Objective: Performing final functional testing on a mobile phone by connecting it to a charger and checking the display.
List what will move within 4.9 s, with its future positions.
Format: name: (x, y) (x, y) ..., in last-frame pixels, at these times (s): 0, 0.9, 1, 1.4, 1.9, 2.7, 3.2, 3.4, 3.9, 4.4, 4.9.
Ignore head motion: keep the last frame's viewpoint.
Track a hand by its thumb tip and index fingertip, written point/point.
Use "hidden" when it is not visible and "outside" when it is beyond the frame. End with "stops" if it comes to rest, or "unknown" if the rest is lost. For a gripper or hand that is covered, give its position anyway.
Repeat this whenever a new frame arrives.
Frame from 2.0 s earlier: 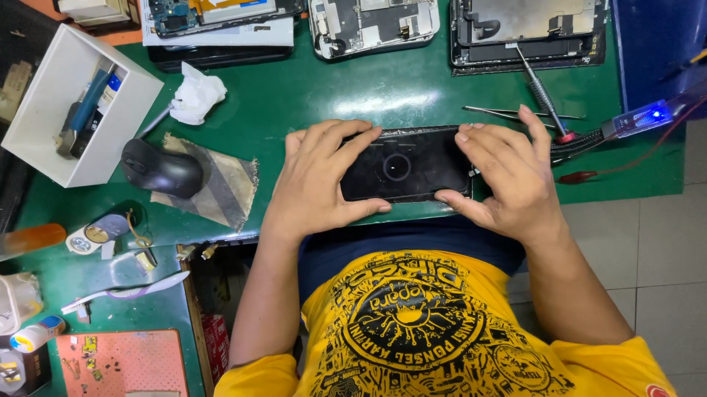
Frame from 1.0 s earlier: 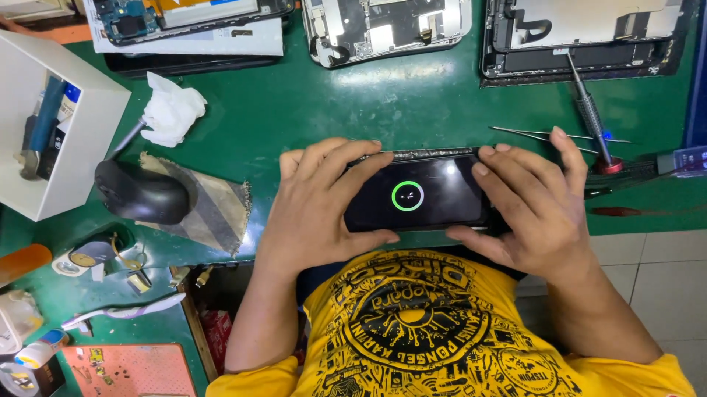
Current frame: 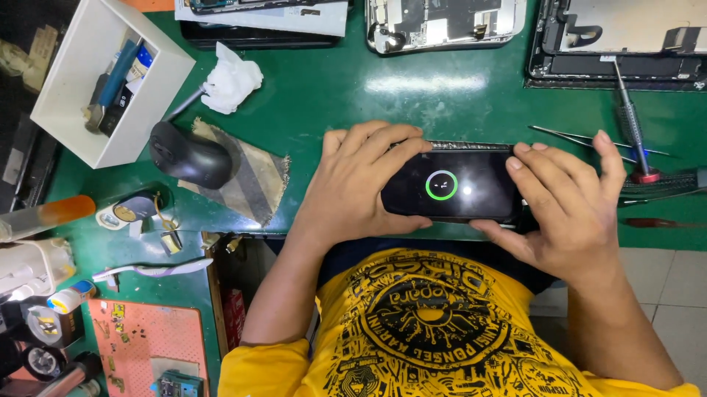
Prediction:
left hand: (435, 222)/(428, 149) (435, 223)/(430, 149) (436, 226)/(431, 147) (437, 231)/(433, 153) (435, 232)/(431, 151) (437, 234)/(431, 153) (436, 227)/(429, 148) (437, 226)/(430, 148) (437, 226)/(430, 147) (438, 227)/(430, 149) (434, 249)/(428, 128)

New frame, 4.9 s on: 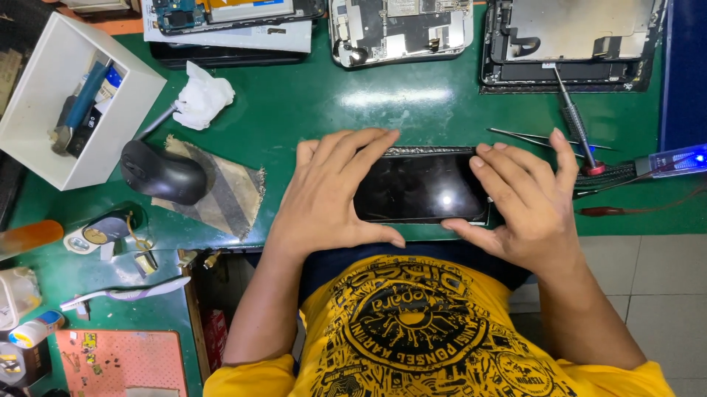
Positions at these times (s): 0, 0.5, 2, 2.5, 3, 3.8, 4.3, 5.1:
left hand: (407, 248)/(393, 134) (345, 190)/(340, 109) (328, 188)/(331, 107) (331, 189)/(334, 109) stops
right hand: (440, 221)/(475, 162) (451, 225)/(483, 160) (466, 213)/(498, 157) stops

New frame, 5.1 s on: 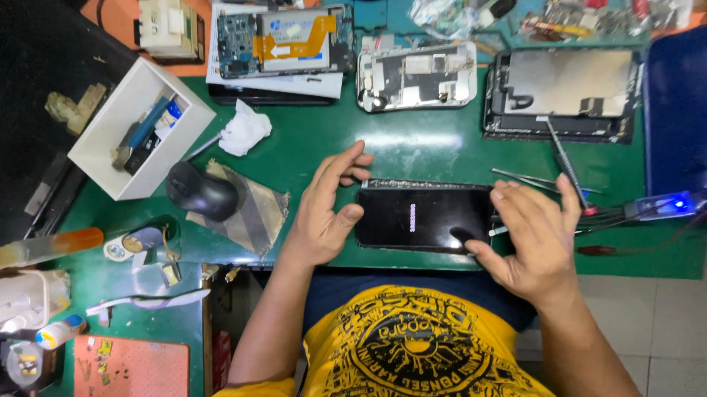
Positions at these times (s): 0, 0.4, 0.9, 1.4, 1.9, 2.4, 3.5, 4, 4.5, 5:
left hand: (355, 211)/(359, 145) (355, 212)/(357, 149) (362, 201)/(355, 218) (368, 206)/(363, 214) (372, 207)/(368, 204) (377, 207)/(372, 206) (378, 200)/(372, 198) stops

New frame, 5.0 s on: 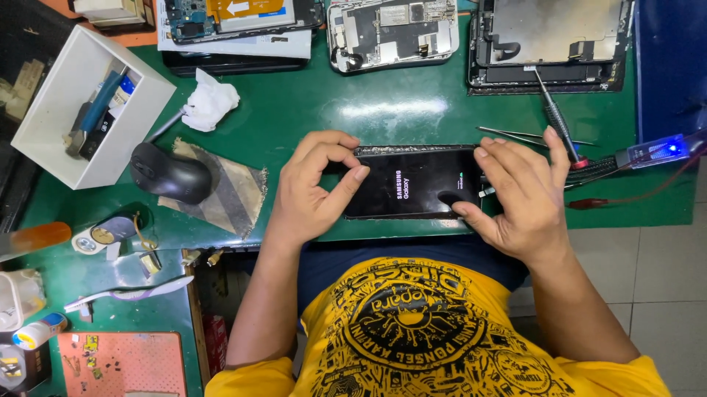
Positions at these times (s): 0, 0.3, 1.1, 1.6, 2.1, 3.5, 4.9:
precision screwdriver with red cap: (557, 118) (557, 118) (531, 125) (534, 128) (535, 106) stops
thin metal tweezers: (530, 137) (530, 137) (530, 137) (525, 134) (540, 123) stops
left hand: (361, 168)/(356, 166) (354, 165)/(349, 163) (348, 165)/(341, 166) (348, 168)/(342, 167) (353, 171)/(348, 170) (363, 165)/(356, 164) (361, 166)/(355, 166)
right hand: (453, 204)/(478, 155) (511, 170)/(530, 136) (533, 132)/(508, 115) (522, 135)/(513, 119) (472, 178)/(480, 161) (478, 172)/(473, 154) (473, 172)/(472, 156)

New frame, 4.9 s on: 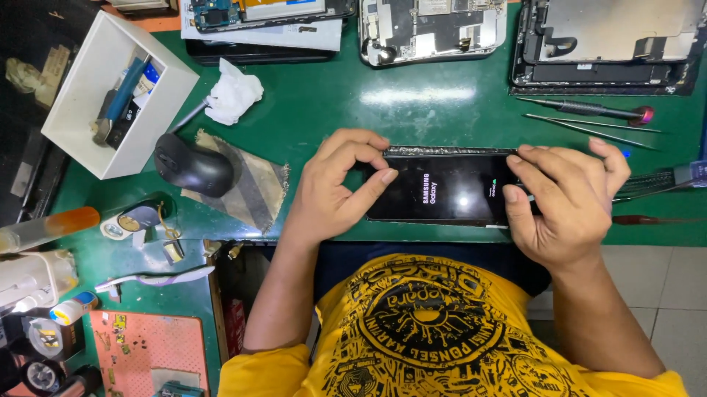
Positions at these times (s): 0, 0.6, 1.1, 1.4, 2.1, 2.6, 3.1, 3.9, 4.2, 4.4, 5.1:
left hand: (390, 170)/(383, 171) (390, 170)/(382, 171) (390, 174)/(384, 173) (392, 175)/(384, 173) (390, 175)/(384, 173) (391, 176)/(383, 173) (392, 178)/(386, 175) (393, 171)/(387, 169) (414, 188)/(395, 161) (430, 200)/(404, 150) (432, 221)/(432, 192)
right hand: (511, 183)/(510, 163) (511, 183)/(509, 163) (506, 186)/(508, 166) (507, 187)/(508, 166) (506, 183)/(508, 167) (506, 184)/(508, 167) (506, 187)/(507, 168) (481, 198)/(495, 165) (478, 198)/(494, 166) (465, 212)/(485, 167) (490, 198)/(501, 165)

